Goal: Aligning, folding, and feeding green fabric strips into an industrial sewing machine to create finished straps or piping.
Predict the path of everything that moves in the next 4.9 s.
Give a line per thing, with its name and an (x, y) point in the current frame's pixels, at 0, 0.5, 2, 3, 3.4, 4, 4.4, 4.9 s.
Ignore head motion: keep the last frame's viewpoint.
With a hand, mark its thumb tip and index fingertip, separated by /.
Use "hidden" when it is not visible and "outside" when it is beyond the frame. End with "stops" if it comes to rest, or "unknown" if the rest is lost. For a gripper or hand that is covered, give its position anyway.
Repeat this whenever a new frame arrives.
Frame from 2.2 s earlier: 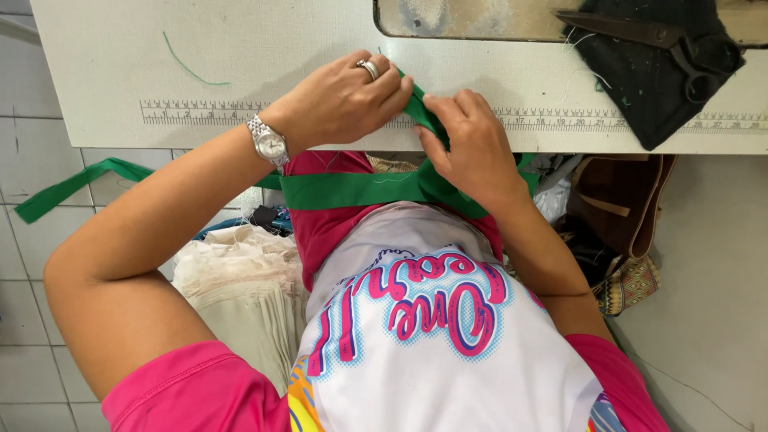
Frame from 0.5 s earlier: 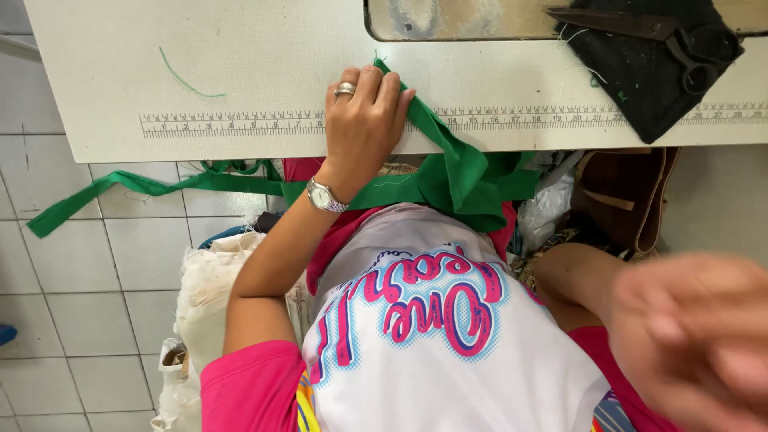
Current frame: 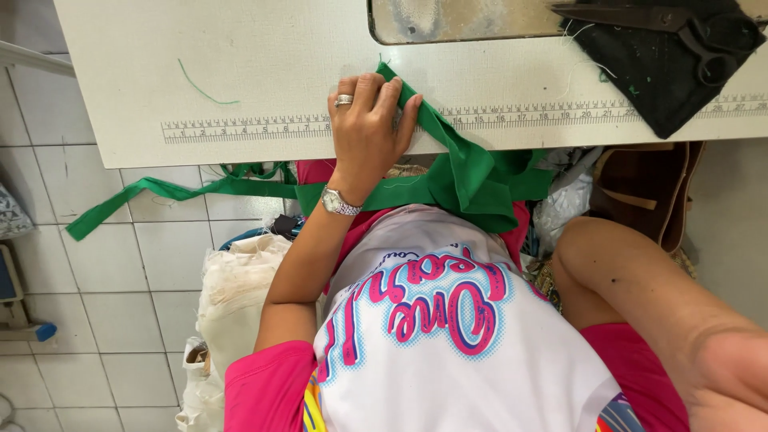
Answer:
green fabric strip: (466, 158) (466, 161) (444, 169) (425, 162) (420, 161) (289, 121) (309, 83) (335, 123)
thin-framed eyeglasses: hidden hidden (683, 145) (765, 297) (687, 259) (765, 274) (765, 196) (521, 192)
left hand: (419, 95)/(399, 86) (416, 94)/(399, 85) (419, 106)/(411, 98) (425, 106)/(409, 97) (428, 103)/(412, 94) (266, 9)/outside outside (491, 149)/(516, 103)

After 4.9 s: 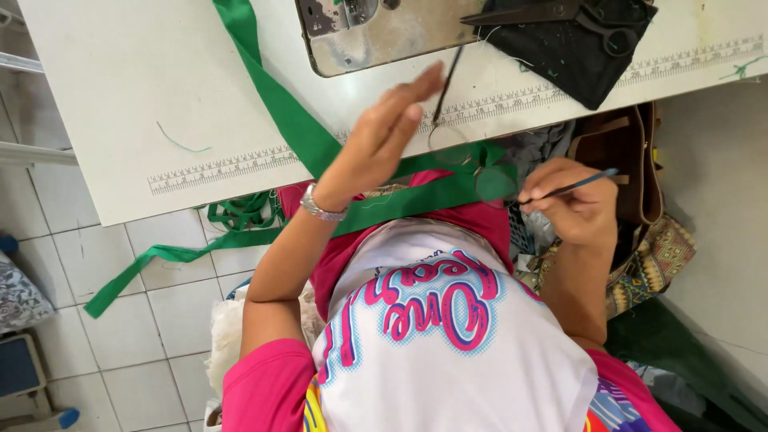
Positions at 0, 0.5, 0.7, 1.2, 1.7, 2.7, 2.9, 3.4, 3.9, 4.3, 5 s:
green fabric strip: (300, 130) (300, 130) (300, 130) (300, 130) (300, 130) (300, 130) (300, 130) (300, 130) (329, 122) (366, 148) (359, 144)
thin-framed eyeglasses: (474, 162) (518, 195) (515, 191) (542, 196) (542, 216) hidden hidden hidden hidden hidden hidden
brown leather handbag: (618, 162) (618, 162) (618, 162) (618, 162) (630, 154) (646, 142) (625, 139) (615, 162) (591, 175) stops
left hand: (421, 116)/(437, 76) (504, 191)/(518, 183) (501, 174)/(510, 180) (522, 181)/(524, 182) (528, 203)/(528, 201) (650, 164)/(660, 159) (666, 158)/(673, 151) (531, 197)/(539, 187) (341, 160)/(338, 149) (283, 108)/(300, 90) (315, 115)/(326, 107)
right hand: (534, 200)/(535, 193) (543, 206)/(530, 193) (545, 203)/(535, 193) (604, 179)/(602, 176) (610, 169)/(688, 140) (683, 167)/(666, 157) (652, 169)/(653, 161) (638, 145)/(646, 147) (375, 133)/(372, 118) (379, 154)/(382, 148) (361, 128)/(360, 106)

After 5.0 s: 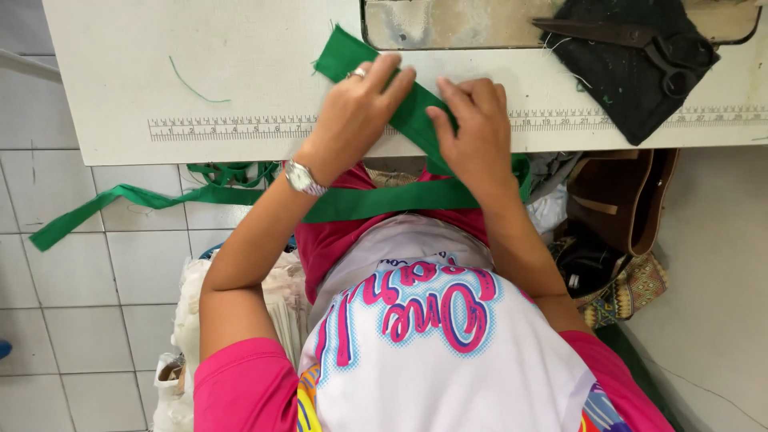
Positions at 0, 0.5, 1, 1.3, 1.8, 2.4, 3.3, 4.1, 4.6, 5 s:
green fabric strip: (420, 122) (409, 117) (396, 114) (395, 109) (401, 100) (389, 113) (385, 135) (398, 116) (414, 106) (421, 108)
left hand: (387, 81)/(404, 75) (378, 74)/(387, 65) (377, 115)/(384, 70) (377, 90)/(371, 74) (375, 57)/(373, 59) (375, 60)/(371, 74) (387, 96)/(377, 84) (412, 78)/(409, 33) (424, 49)/outside (430, 33)/outside
right hand: (436, 107)/(442, 83) (434, 109)/(423, 100) (386, 154)/(410, 102) (382, 146)/(410, 115) (411, 95)/(411, 92) (401, 121)/(403, 120) (413, 47)/(382, 35) (450, 18)/(413, 11) (465, 4)/outside (465, 7)/outside

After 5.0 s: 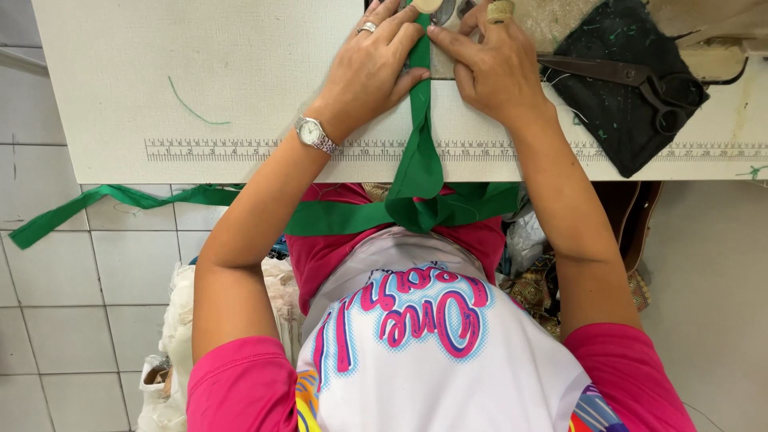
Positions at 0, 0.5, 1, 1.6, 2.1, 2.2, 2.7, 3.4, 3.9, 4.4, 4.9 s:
green fabric strip: (420, 138) (422, 134) (425, 140) (408, 162) (416, 135) (417, 131) (415, 111) (413, 140) (423, 122) (400, 168) (415, 137)
dark metal tailor's scissors: (630, 73) (630, 73) (632, 83) (662, 85) stops
black square cloth pad: (625, 88) (625, 88) (641, 83) (648, 93) stops
left hand: (431, 71)/(421, 35) (427, 54)/(414, 21) (429, 154)/(405, 150) (409, 192)/(394, 166) (413, 190)/(418, 177) (415, 190)/(419, 174) (416, 187)/(422, 163) (415, 85)/(422, 64) (420, 122)/(410, 119) (398, 208)/(390, 180) (412, 198)/(418, 186)
right hand: (466, 47)/(432, 28) (462, 42)/(434, 18) (623, 87)/(621, 62) (420, 171)/(413, 168) (421, 177)/(413, 174) (420, 179)/(414, 176) (420, 174)/(417, 173) (436, 74)/(432, 81) (442, 70)/(426, 58) (411, 175)/(407, 168) (412, 182)/(413, 179)

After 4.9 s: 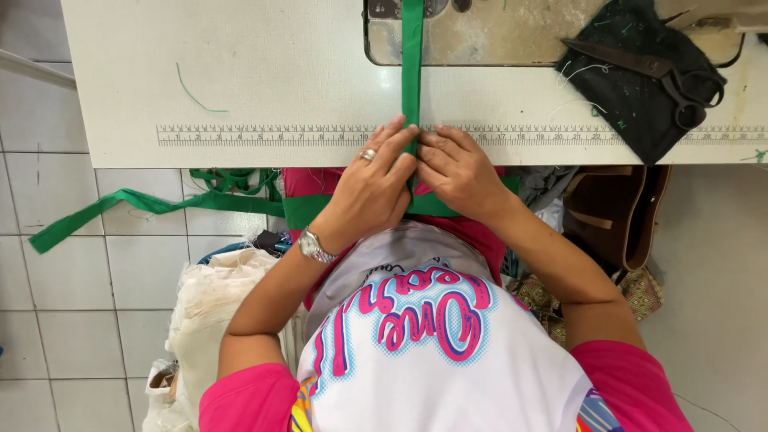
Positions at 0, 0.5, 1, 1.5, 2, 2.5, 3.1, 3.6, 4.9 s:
green fabric strip: (410, 114) (410, 106) (413, 96) (408, 111) (407, 99) (392, 124) (381, 139) (389, 144) (408, 116)
left hand: (408, 175)/(414, 163) (409, 175)/(414, 151) (405, 103)/(425, 95) (415, 51)/(426, 35) (405, 35)/(418, 7) (390, 183)/(398, 140) (367, 205)/(378, 184) (370, 203)/(365, 170) (402, 61)/(416, 61)
right hand: (408, 158)/(410, 158) (408, 161)/(412, 165) (419, 142)/(416, 147) (422, 76)/(418, 85) (422, 38)/(420, 40) (441, 49)/(439, 10) (435, 124)/(427, 118) (390, 149)/(390, 150) (416, 151)/(417, 155)

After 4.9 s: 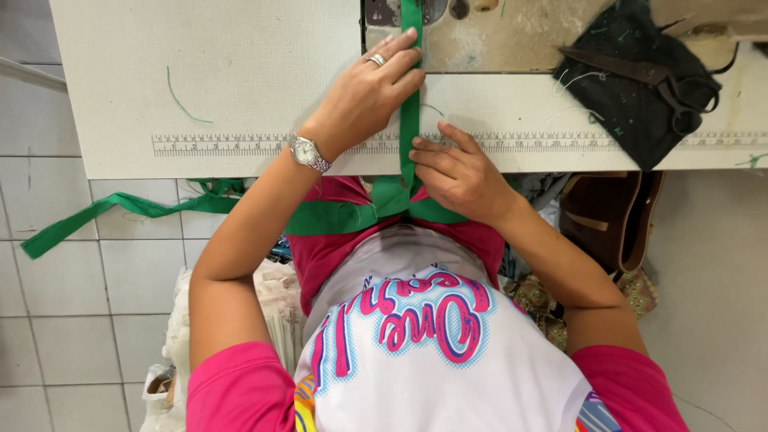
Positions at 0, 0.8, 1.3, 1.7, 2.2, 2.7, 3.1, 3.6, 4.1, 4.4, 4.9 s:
green fabric strip: (409, 132) (411, 121) (412, 112) (421, 95) (415, 124) (398, 143) (402, 150) (413, 118) (412, 114) (416, 116) (414, 104)
left hand: (403, 78)/(417, 77) (413, 55)/(421, 49) (403, 31)/(429, 14) (428, 138)/(408, 115) (409, 154)/(410, 135) (394, 204)/(392, 172) (406, 206)/(406, 182) (413, 187)/(416, 171) (408, 168)/(411, 155) (402, 53)/(424, 40) (411, 50)/(426, 35)
right hand: (417, 166)/(418, 170) (424, 94)/(421, 97) (425, 42)/(424, 51) (424, 47)/(424, 50) (430, 60)/(425, 55) (425, 153)/(423, 136) (409, 166)/(404, 163) (415, 170)/(416, 171) (419, 168)/(420, 169) (429, 161)/(427, 168) (426, 131)/(423, 137)

